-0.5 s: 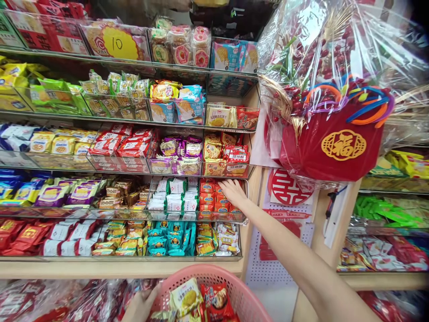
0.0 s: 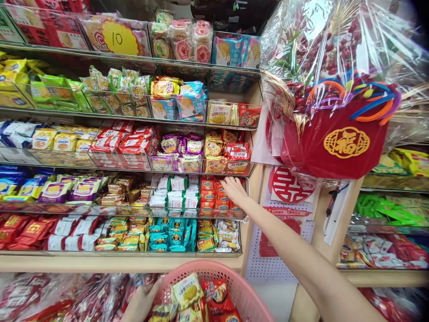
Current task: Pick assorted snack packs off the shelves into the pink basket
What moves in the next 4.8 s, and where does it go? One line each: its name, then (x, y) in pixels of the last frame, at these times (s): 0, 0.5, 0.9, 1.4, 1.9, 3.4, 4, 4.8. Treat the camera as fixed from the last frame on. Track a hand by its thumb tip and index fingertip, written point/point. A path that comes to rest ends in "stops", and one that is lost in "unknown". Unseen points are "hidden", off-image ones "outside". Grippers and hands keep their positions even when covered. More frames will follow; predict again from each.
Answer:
pink plastic basket: hidden (205, 307) (205, 308) outside outside outside (205, 321) outside
orange-red snack pack: hidden hidden (226, 186) (233, 279) outside outside stops
right hand: (225, 187)/(221, 182) (226, 187)/(223, 185) (225, 187)/(223, 182) (234, 281)/(231, 274) (231, 321)/(231, 308) (229, 207)/(226, 201) (225, 197)/(222, 191) (227, 196)/(225, 193)

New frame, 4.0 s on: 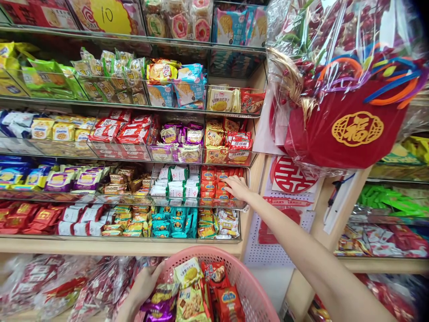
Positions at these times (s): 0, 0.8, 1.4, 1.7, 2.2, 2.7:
pink plastic basket: (204, 299) (205, 304) (206, 308) (207, 317) stops
orange-red snack pack: hidden (234, 181) (236, 181) (233, 251) (226, 290) (226, 289)
right hand: (225, 186)/(222, 181) (227, 186)/(225, 183) (235, 184)/(233, 179) (233, 253)/(230, 248) (225, 289)/(222, 283) (224, 298)/(219, 276)

